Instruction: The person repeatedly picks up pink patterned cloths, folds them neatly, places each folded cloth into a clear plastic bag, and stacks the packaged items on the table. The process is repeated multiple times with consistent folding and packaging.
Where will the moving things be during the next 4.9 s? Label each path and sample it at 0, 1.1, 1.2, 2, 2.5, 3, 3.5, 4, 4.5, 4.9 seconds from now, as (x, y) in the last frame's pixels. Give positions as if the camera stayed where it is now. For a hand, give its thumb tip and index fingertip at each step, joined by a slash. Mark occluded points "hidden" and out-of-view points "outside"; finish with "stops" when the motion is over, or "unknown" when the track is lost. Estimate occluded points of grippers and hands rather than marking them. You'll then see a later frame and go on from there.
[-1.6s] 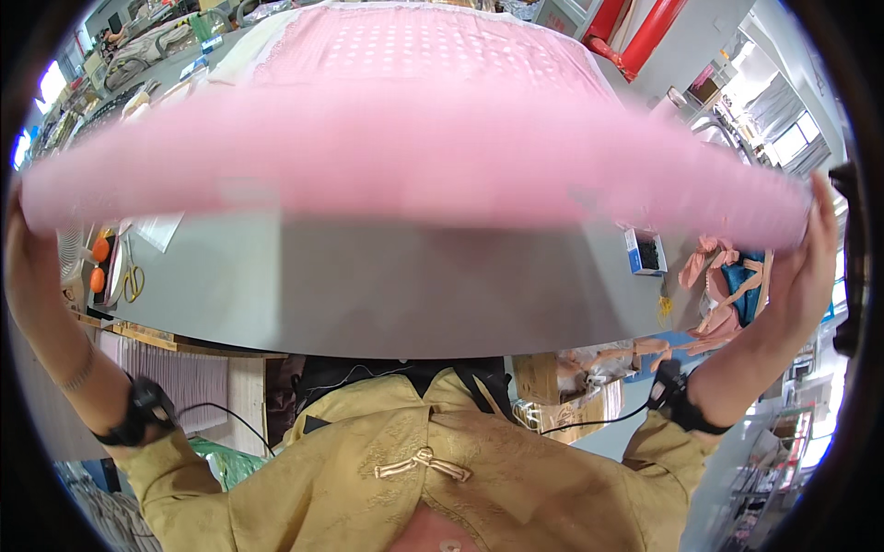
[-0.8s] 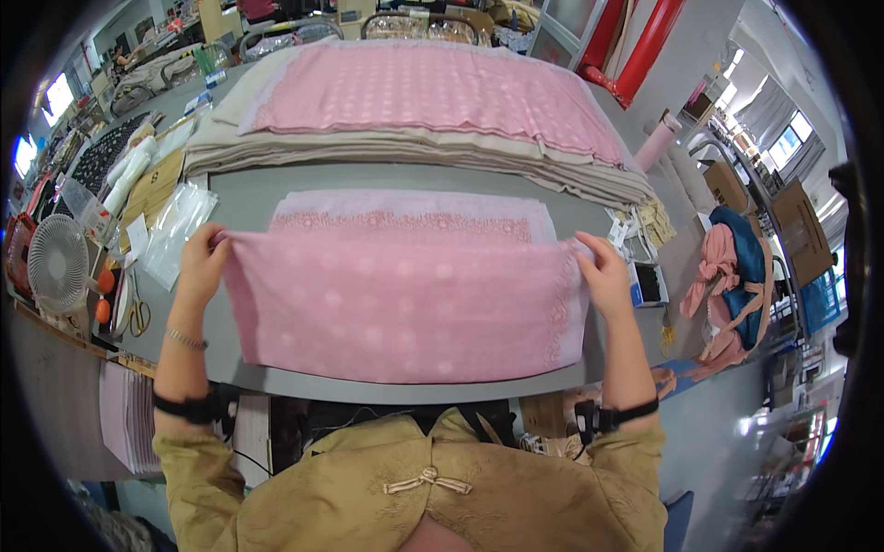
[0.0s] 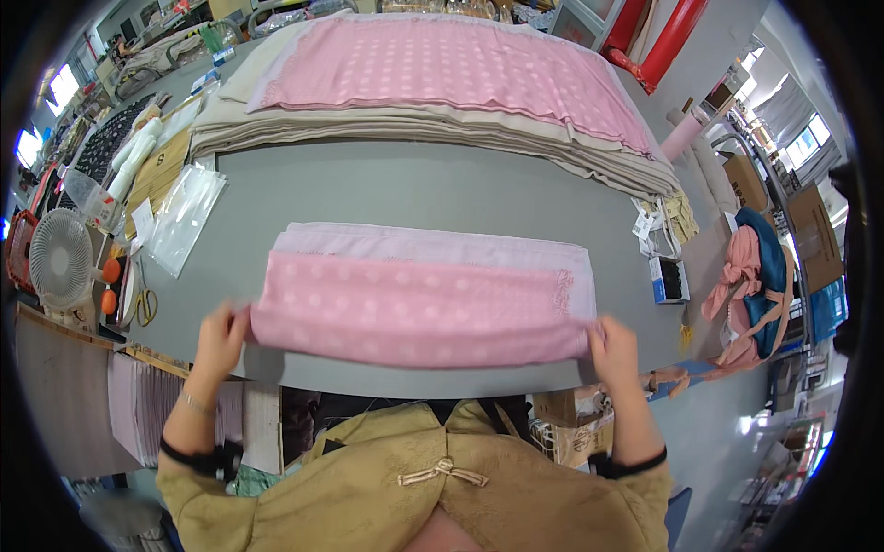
pink patterned cloth: (425, 301) (467, 276) (467, 276) (456, 274) (465, 282) (465, 294) (460, 278) stops
left hand: (248, 315)/(248, 319) (402, 286)/(397, 273) (400, 291)/(396, 262) (398, 262)/(390, 255) (460, 312)/(466, 271) (440, 324)/(440, 288) (167, 502)/outside outside outside (374, 472)/(459, 459)
right hand: (585, 330)/(589, 332) (573, 285)/(586, 286) (573, 288)/(586, 284) (514, 313)/(502, 288) (522, 261)/(519, 234) (462, 335)/(466, 275) (472, 304)/(470, 260) stops

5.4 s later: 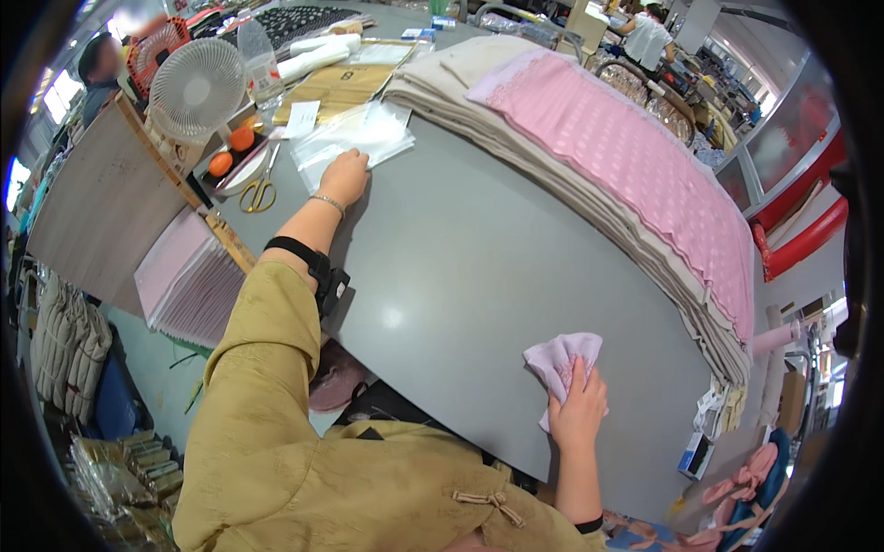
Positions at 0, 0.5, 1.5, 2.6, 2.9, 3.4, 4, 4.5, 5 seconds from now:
pink patterned cloth: (562, 368) (558, 366) (530, 369) (574, 383) (569, 361) (571, 363) (542, 388) (533, 373) (528, 362)
clear plastic bag: (354, 142) (369, 153) (511, 325) (585, 358) (576, 362) (579, 369) (548, 392) (541, 376) (539, 370)
left hand: (364, 171)/(363, 169) (380, 185)/(388, 178) (504, 374)/(509, 355) (543, 445)/(561, 412) (543, 452)/(548, 422) (510, 441)/(536, 409) (564, 386)/(575, 368) (551, 376)/(574, 350) (562, 404)/(586, 381)
right hand: (553, 396)/(580, 359) (548, 396)/(576, 361) (517, 395)/(540, 360) (568, 402)/(589, 375) (545, 384)/(587, 358) (547, 395)/(579, 368) (535, 417)/(561, 390) (534, 400)/(572, 370) (577, 407)/(597, 388)

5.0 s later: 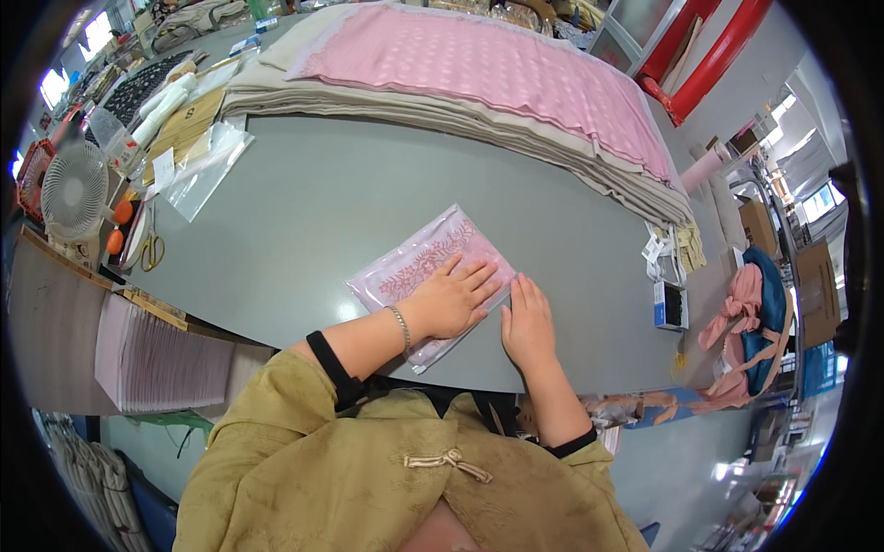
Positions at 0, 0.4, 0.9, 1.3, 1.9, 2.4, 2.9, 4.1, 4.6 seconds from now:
pink patterned cloth: (431, 283) (441, 289) (437, 272) (439, 275) (429, 286) (315, 340) (137, 367) (110, 342) (110, 342)
clear plastic bag: (431, 283) (439, 287) (437, 272) (439, 275) (429, 284) (313, 340) (136, 369) (110, 342) (110, 342)
left hand: (486, 310)/(499, 277) (453, 258)/(452, 232) (464, 309)/(469, 271) (466, 305)/(469, 266) (437, 337)/(456, 316) (298, 369)/(304, 349) (131, 397)/(128, 386) (133, 363)/(154, 371) (161, 303)/(176, 292)
right hand: (506, 306)/(517, 280) (495, 325)/(502, 305) (422, 368)/(421, 361) (424, 368)/(424, 362) (496, 318)/(498, 297) (357, 326)/(351, 284) (410, 291)/(406, 263) (411, 296)/(406, 268) (513, 202)/(514, 198)

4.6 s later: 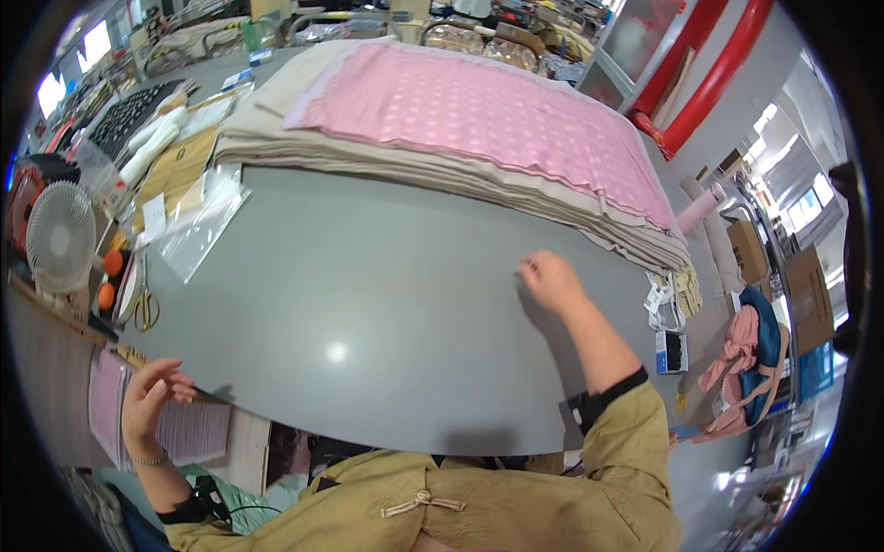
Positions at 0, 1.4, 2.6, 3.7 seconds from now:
pink patterned cloth: (495, 115) (468, 179) (381, 261) (382, 229)
left hand: (165, 380)/(179, 365) (380, 186)/(391, 184) (223, 285)/(229, 274) (243, 266)/(253, 259)
right hand: (523, 267)/(524, 261) (512, 317)/(520, 312) (550, 223)/(581, 203) (479, 170)/(481, 173)

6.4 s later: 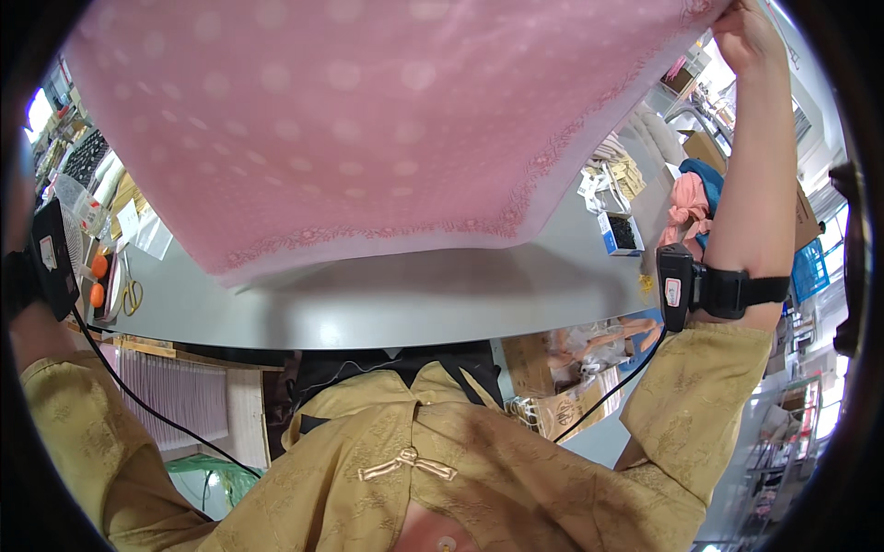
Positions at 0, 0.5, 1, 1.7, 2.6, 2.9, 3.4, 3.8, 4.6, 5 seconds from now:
pink patterned cloth: (387, 124) (376, 144) (404, 72) (387, 249) (385, 271) (391, 255) (410, 256) (432, 253) (400, 259) (404, 263)

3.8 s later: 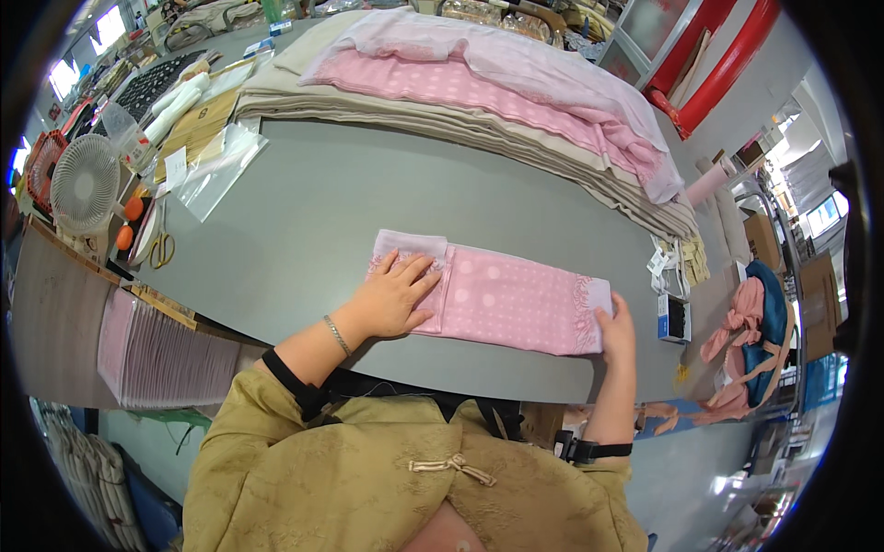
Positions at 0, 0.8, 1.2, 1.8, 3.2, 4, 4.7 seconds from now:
pink patterned cloth: (493, 295) (460, 293) (462, 298) (457, 300) (446, 289) (407, 330) (481, 291)
clear plastic bag: (221, 171) (221, 171) (221, 171) (221, 171) (379, 253) (414, 263) (511, 287)
left hand: (428, 299)/(435, 271) (411, 262)/(403, 254) (443, 311)/(449, 273) (433, 332)/(446, 292) (410, 311)/(409, 304) (423, 305)/(430, 282) (464, 374)/(477, 349)
right hand: (595, 305)/(608, 288) (505, 352)/(502, 318) (506, 289)/(521, 260) (454, 336)/(465, 284) (449, 316)/(460, 285) (436, 355)/(422, 313) (472, 328)/(480, 315)

